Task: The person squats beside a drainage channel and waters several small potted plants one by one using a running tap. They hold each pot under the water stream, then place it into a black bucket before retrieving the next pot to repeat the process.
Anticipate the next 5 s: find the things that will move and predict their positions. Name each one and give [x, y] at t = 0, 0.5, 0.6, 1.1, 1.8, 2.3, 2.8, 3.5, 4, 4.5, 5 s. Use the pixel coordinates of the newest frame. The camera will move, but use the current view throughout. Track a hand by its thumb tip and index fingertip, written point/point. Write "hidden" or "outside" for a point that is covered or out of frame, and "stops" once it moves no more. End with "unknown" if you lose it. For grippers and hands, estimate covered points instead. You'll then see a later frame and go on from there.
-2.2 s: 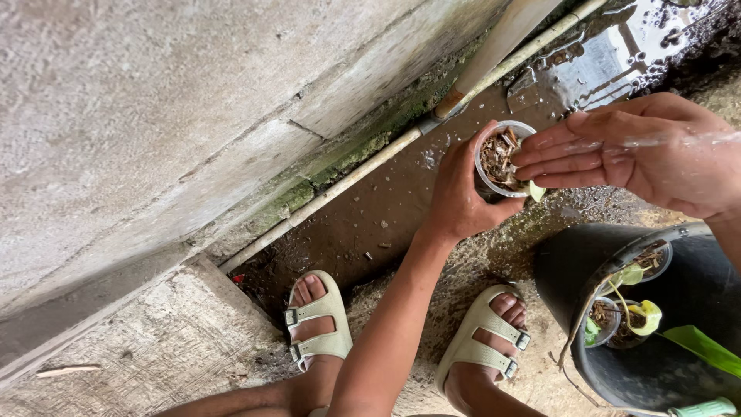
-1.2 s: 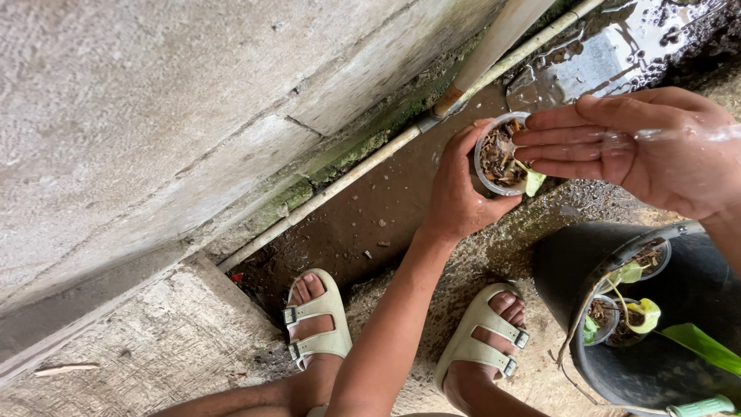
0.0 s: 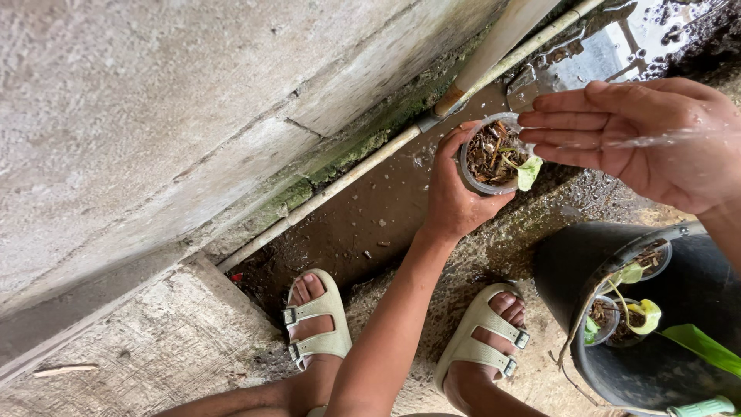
clear plastic cup with seedling: [493, 154] [491, 154] [492, 155] [493, 154] [498, 152] [499, 153] [506, 155] [508, 156] [488, 148] [488, 146] [489, 132]
left hand: [519, 182]/[471, 131] [515, 182]/[469, 132] [514, 182]/[469, 132] [517, 184]/[472, 131] [516, 187]/[472, 130] [516, 184]/[474, 130] [525, 191]/[483, 127] [525, 190]/[481, 128] [512, 173]/[457, 129] [512, 174]/[456, 130] [511, 156]/[453, 118]
right hand: [605, 86]/[547, 105] [600, 96]/[542, 120] [591, 101]/[534, 127] [578, 101]/[519, 128] [583, 123]/[535, 146] [582, 117]/[544, 146] [595, 111]/[542, 137] [602, 77]/[539, 109] [596, 88]/[538, 113] [594, 82]/[534, 114] [604, 152]/[546, 132]

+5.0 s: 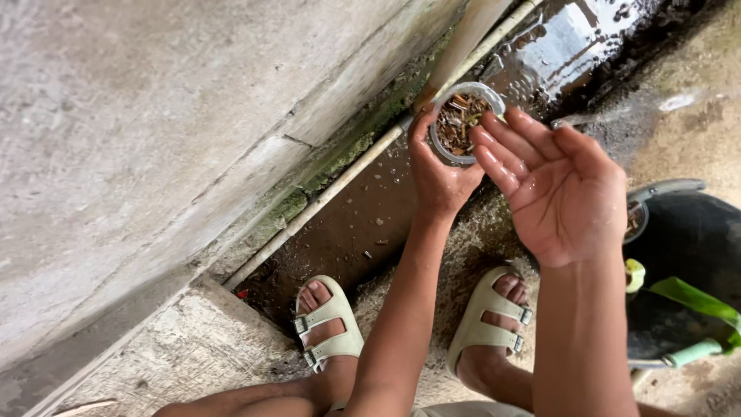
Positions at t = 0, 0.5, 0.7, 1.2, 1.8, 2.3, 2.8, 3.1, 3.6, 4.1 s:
clear plastic cup with seedling: [465, 124] [469, 121] [470, 121] [474, 129] [479, 134] [475, 132] [474, 129] [477, 131] stops
left hand: [488, 143]/[431, 115] [494, 139]/[435, 108] [494, 144]/[437, 103] [495, 154]/[446, 110] [500, 160]/[451, 114] [494, 159]/[447, 112] [494, 154]/[447, 110] [496, 157]/[448, 110] [503, 162]/[458, 115] [497, 157]/[450, 113]
right hand: [568, 130]/[515, 118] [571, 110]/[535, 113] [563, 113]/[530, 116] [572, 121]/[546, 121] [587, 115]/[551, 113] [551, 121]/[504, 121] [573, 115]/[529, 113] [586, 113]/[546, 102] [557, 118]/[514, 120] [572, 122]/[526, 123]

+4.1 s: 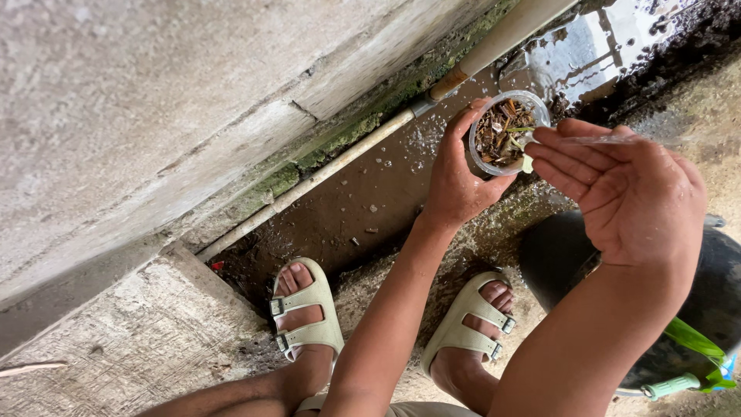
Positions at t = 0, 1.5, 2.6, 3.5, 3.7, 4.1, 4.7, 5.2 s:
clear plastic cup with seedling: [507, 133] [500, 130] [499, 131] [483, 125] [476, 124] [479, 128] [482, 133] [487, 135]
left hand: [520, 162]/[480, 105] [512, 160]/[472, 102] [511, 165]/[471, 102] [501, 164]/[460, 97] [495, 160]/[451, 98] [496, 159]/[452, 100] [500, 166]/[458, 103] [502, 171]/[461, 105]
right hand: [625, 137]/[568, 130] [651, 119]/[597, 105] [605, 131]/[553, 131] [570, 78]/[514, 121] [582, 72]/[525, 115] [576, 86]/[523, 125] [588, 75]/[526, 113] [590, 70]/[530, 100]

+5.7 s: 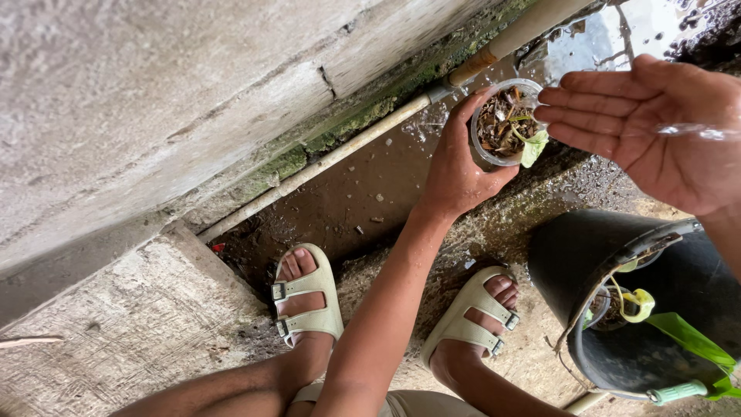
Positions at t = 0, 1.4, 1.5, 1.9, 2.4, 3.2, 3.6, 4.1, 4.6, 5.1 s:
clear plastic cup with seedling: [508, 123] [511, 128] [510, 127] [511, 124] [519, 126] [515, 124] [517, 127] [507, 124] [514, 122] [525, 130]
left hand: [521, 160]/[484, 91] [522, 164]/[488, 94] [523, 165]/[489, 94] [520, 162]/[485, 93] [527, 161]/[490, 95] [524, 162]/[486, 91] [528, 170]/[496, 96] [511, 172]/[479, 90] [525, 162]/[492, 88] [536, 167]/[514, 97]
right hand: [648, 61]/[570, 87] [623, 83]/[551, 109] [623, 90]/[549, 116] [626, 100]/[554, 130] [619, 97]/[588, 122] [635, 86]/[563, 117] [651, 60]/[573, 86] [635, 79]/[565, 120] [637, 89]/[571, 115] [634, 88]/[564, 111]

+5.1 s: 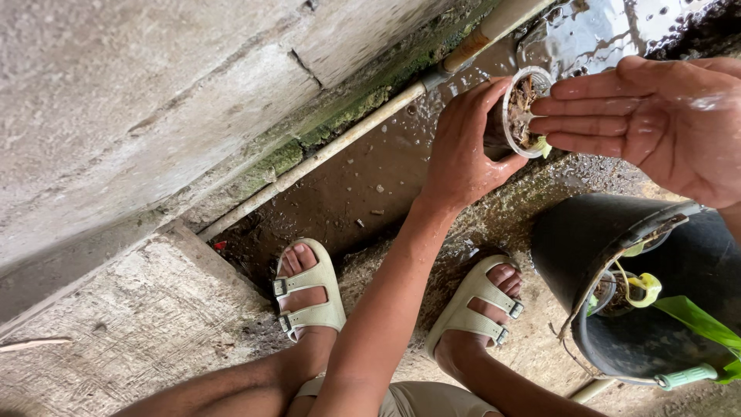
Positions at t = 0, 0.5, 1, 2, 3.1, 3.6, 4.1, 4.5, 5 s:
clear plastic cup with seedling: [521, 114] [520, 119] [515, 108] [508, 111] outside outside outside [731, 282] [730, 287]
left hand: [534, 152]/[508, 80] [521, 150]/[514, 85] [529, 154]/[488, 74] [509, 156]/[490, 75] outside [550, 143]/[538, 137] [517, 152]/[514, 140] [524, 156]/[520, 145] [662, 176]/[677, 167]
right hand: [631, 63]/[560, 92] [640, 45]/[568, 79] [654, 35]/[583, 81] [605, 79]/[546, 109] outside outside outside [737, 278]/[703, 249] [733, 268]/[696, 250]

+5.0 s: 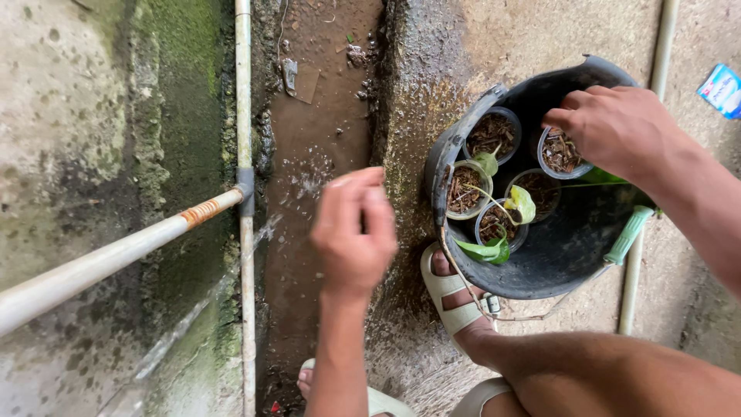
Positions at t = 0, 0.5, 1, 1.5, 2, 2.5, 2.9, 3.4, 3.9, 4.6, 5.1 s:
clear plastic cup with seedling: [564, 152] [576, 151] [604, 136] [604, 130] [495, 135] [484, 140] [484, 140] hidden hidden hidden hidden
clear plastic cup with seedling: [492, 136] [492, 136] [529, 139] [596, 145] [409, 217] [354, 239] [361, 237] [292, 243] [247, 234] [243, 237] [245, 230]
left hand: [378, 190]/[379, 175] [525, 134]/[519, 135] [514, 125]/[509, 125] [586, 105]/[594, 92] [378, 179]/[388, 159] [325, 218]/[330, 207] [327, 230]/[324, 222] [282, 249]/[266, 250] [257, 248]/[254, 247] [255, 253]/[253, 253] [262, 251]/[257, 247]
right hand: [570, 112]/[540, 114] [569, 127]/[556, 124] [597, 125]/[578, 107] [601, 133]/[586, 115] [527, 134]/[510, 123] [521, 133]/[521, 127] [308, 219]/[302, 233] [223, 215]/[237, 239] [248, 206]/[247, 231] [243, 221]/[241, 237] [239, 223]/[237, 241]

